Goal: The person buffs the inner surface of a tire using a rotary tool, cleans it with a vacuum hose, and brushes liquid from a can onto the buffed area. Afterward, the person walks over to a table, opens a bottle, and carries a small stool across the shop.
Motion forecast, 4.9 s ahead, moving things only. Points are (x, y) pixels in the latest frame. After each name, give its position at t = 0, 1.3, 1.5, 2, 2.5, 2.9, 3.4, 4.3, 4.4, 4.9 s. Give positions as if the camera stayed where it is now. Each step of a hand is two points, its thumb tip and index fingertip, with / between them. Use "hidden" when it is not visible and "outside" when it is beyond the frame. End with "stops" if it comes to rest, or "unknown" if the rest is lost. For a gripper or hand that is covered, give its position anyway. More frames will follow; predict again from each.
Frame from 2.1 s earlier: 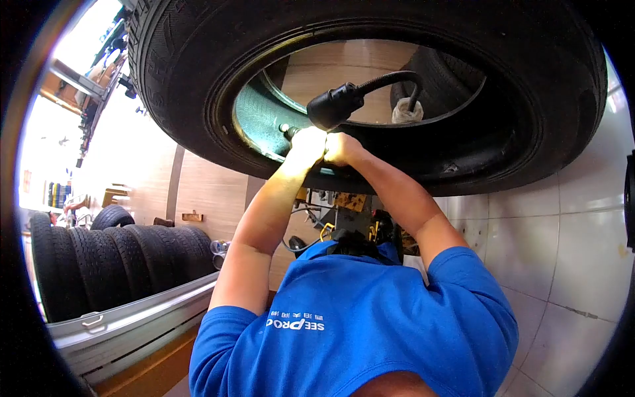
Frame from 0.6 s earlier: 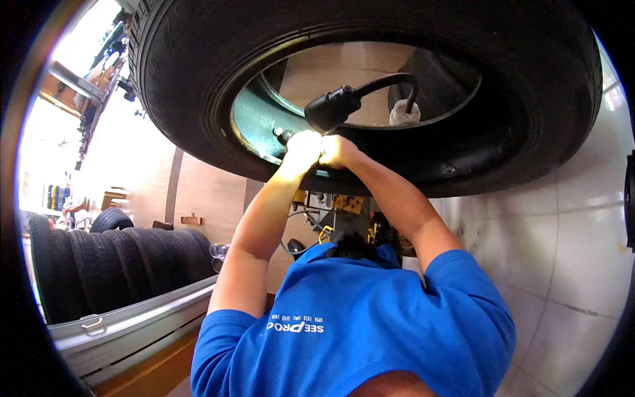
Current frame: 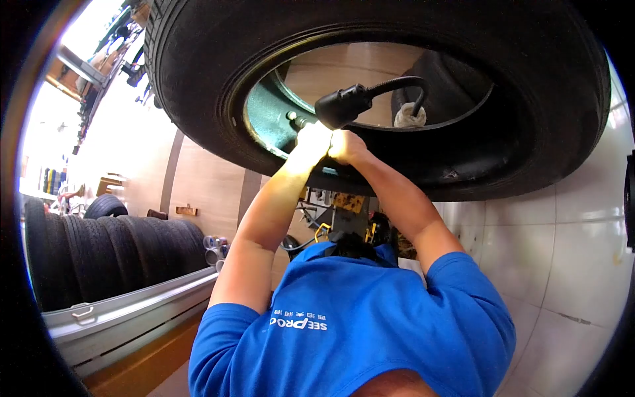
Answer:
black pneumatic rotary buffing tool: (302, 125) (294, 133) (293, 128) (295, 128) (297, 128) (298, 133) (298, 130) (301, 131) (299, 131) (323, 166)
left hand: (329, 134)/(326, 130) (324, 139)/(319, 137) (323, 137)/(320, 136) (325, 138)/(322, 138) (328, 137)/(326, 133) (326, 140)/(324, 137) (327, 139)/(324, 137) (327, 142)/(325, 139) (327, 144)/(326, 139) (346, 185)/(343, 173)
right hand: (331, 151)/(331, 144) (324, 151)/(324, 144) (325, 152)/(326, 145) (327, 153)/(330, 147) (330, 152)/(332, 146) (330, 154)/(333, 148) (330, 155)/(334, 147) (334, 156)/(338, 151) (333, 156)/(338, 151) (346, 202)/(346, 167)

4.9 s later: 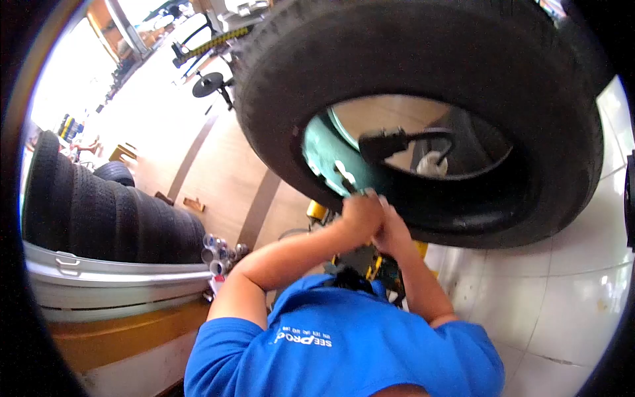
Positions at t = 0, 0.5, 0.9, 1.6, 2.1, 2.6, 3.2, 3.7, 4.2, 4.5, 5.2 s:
black pneumatic rotary buffing tool: (355, 193) (368, 276) outside hidden outside (457, 316) (438, 281) (427, 283) stops
blue air hose with metal coupler: hidden (230, 258) (227, 261) (218, 265) (257, 295) (279, 304) (296, 311) (301, 303) (316, 313) (289, 307) (268, 299)
left hand: (370, 214)/(370, 202) (319, 280)/(324, 272) (315, 324)/(334, 316) (274, 305)/(284, 296) (282, 265)/(285, 265) (279, 251)/(285, 254) (283, 259)/(291, 260) (301, 247)/(308, 249) (345, 263)/(353, 267) (350, 269)/(356, 272) (321, 264)/(328, 268)
right hand: (367, 229)/(373, 198) (361, 286)/(380, 266) outside unknown

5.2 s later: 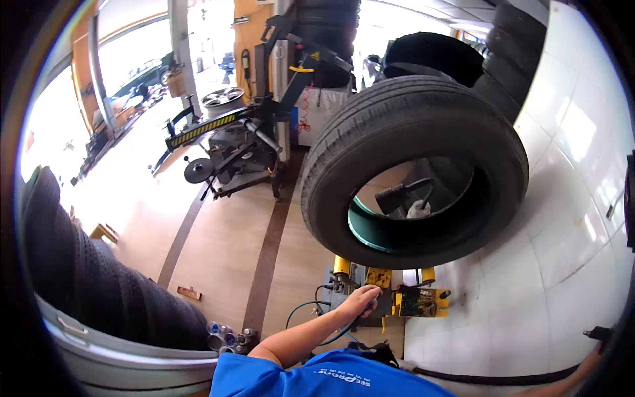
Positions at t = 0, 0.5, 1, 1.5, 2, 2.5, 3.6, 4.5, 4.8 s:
blue air hose with metal coupler: (337, 336) (260, 332) (329, 370) (343, 371) (329, 338) (316, 335) (356, 320) (350, 315) (348, 313)
vacuum gun with black corrugated hose: hidden hidden (483, 280) (465, 291) (445, 357) (428, 345) (432, 260) (401, 234) (396, 237)
left hand: (378, 289)/(382, 293) (409, 305)/(410, 302) (424, 344)/(429, 331) (418, 345)/(418, 336) (396, 380)/(397, 369) (400, 370)/(392, 365) (320, 315)/(318, 311) (332, 312)/(331, 306) (330, 312)/(329, 305)

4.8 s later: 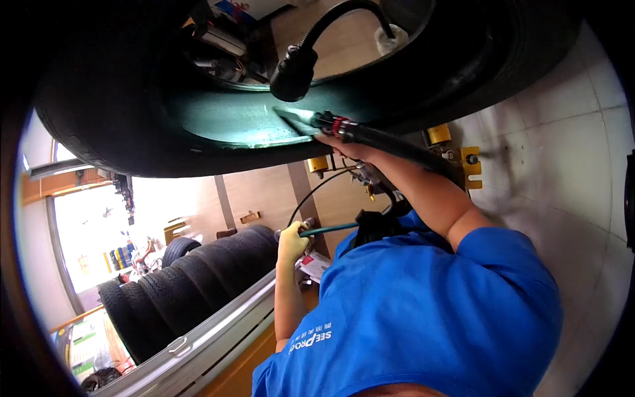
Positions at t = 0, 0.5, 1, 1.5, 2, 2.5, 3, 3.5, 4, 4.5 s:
blue air hose with metal coupler: (332, 228) (331, 233) (343, 229) (369, 224) (372, 207) (368, 210) (370, 212) (367, 209) (352, 219) (358, 207)
vacuum gun with black corrugated hose: (335, 126) (329, 136) (332, 121) (362, 116) (340, 133) (360, 137) (342, 142) (342, 147) (353, 142) (391, 105)
left hand: (309, 236)/(306, 229) (309, 240)/(305, 232) (324, 231)/(322, 224) (338, 238)/(338, 228) (274, 146)/(275, 143) (284, 106)/(282, 98) (292, 65)/(291, 56) (297, 58)/(293, 56) (297, 113)/(294, 113) (301, 250)/(295, 240)
right hand: (312, 138)/(322, 143) (310, 152)/(324, 146) (313, 140)/(330, 148) (344, 133)/(363, 141) (320, 147)/(334, 145) (344, 143)/(355, 142) (327, 150)/(334, 146) (335, 150)/(339, 144) (348, 152)/(360, 142) (374, 127)/(388, 132)

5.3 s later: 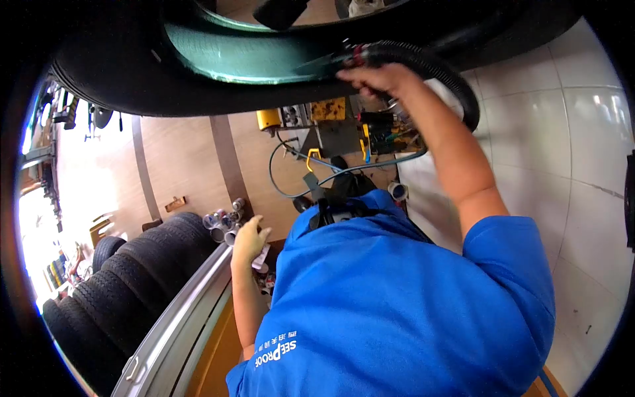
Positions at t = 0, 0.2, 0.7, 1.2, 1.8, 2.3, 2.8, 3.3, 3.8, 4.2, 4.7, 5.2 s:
blue air hose with metal coupler: (352, 170) (354, 171) (311, 191) (313, 191) (288, 203) (297, 205) (288, 209) (257, 214) (269, 190) (290, 194) (302, 175) (333, 180)
vacuum gun with black corrugated hose: (357, 56) (428, 71) (356, 176) (371, 177) (373, 197) (378, 182) (373, 180) (420, 271) (506, 267) (591, 312) (587, 331) (584, 309)
left hand: (268, 230)/(259, 218) (260, 235)/(251, 223) (260, 237)/(252, 224) (256, 245)/(249, 233) (257, 244)/(250, 233) (258, 241)/(249, 230) (253, 241)/(247, 227) (359, 286)/(374, 263) (415, 262)/(414, 245) (394, 217)/(398, 210) (360, 184)/(364, 184) (388, 193)/(390, 177)
right hand: (342, 76)/(360, 85) (394, 86)/(410, 99) (350, 174)/(349, 174) (359, 183)/(365, 176) (361, 196)/(367, 193) (366, 184)/(372, 181) (358, 193)/(369, 192) (363, 322)/(356, 278) (472, 294)/(451, 262) (593, 306)/(590, 292) (599, 312)/(594, 313) (556, 242)/(553, 225)

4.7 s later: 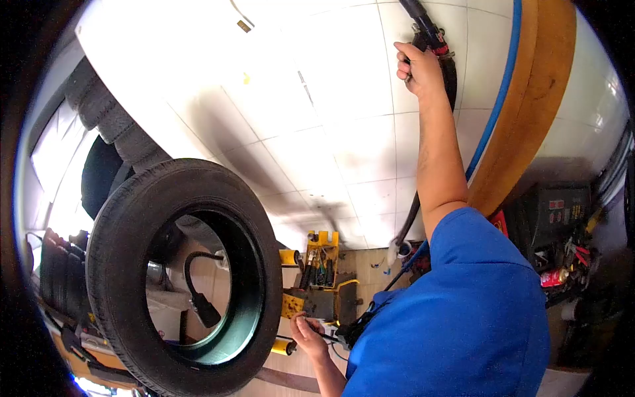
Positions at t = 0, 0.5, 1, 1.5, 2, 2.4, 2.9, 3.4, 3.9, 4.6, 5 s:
blue air hose with metal coupler: (332, 340) (348, 319) (372, 292) (362, 283) (362, 299) (360, 308) (343, 357) stops
vacuum gun with black corrugated hose: (433, 40) (419, 60) (419, 60) (419, 60) (419, 60) (419, 60) (419, 60) (419, 60) hidden hidden hidden
left hand: (296, 317)/(304, 313) (314, 300)/(306, 296) (327, 335)/(310, 331) (330, 380)/(317, 381) (323, 363)/(312, 365) (329, 358)/(318, 360) (346, 385)/(337, 389) outside (375, 395)/outside outside (376, 396)/outside
right hand: (397, 45)/(404, 51) (354, 148)/(344, 155) (347, 253)/(349, 251) (338, 229)/(340, 228) (332, 231)/(331, 229) (336, 243)/(333, 236) (289, 285)/(286, 278) (244, 323)/(244, 318) (221, 350)/(234, 342) (228, 349)/(236, 336) (225, 349)/(231, 335)

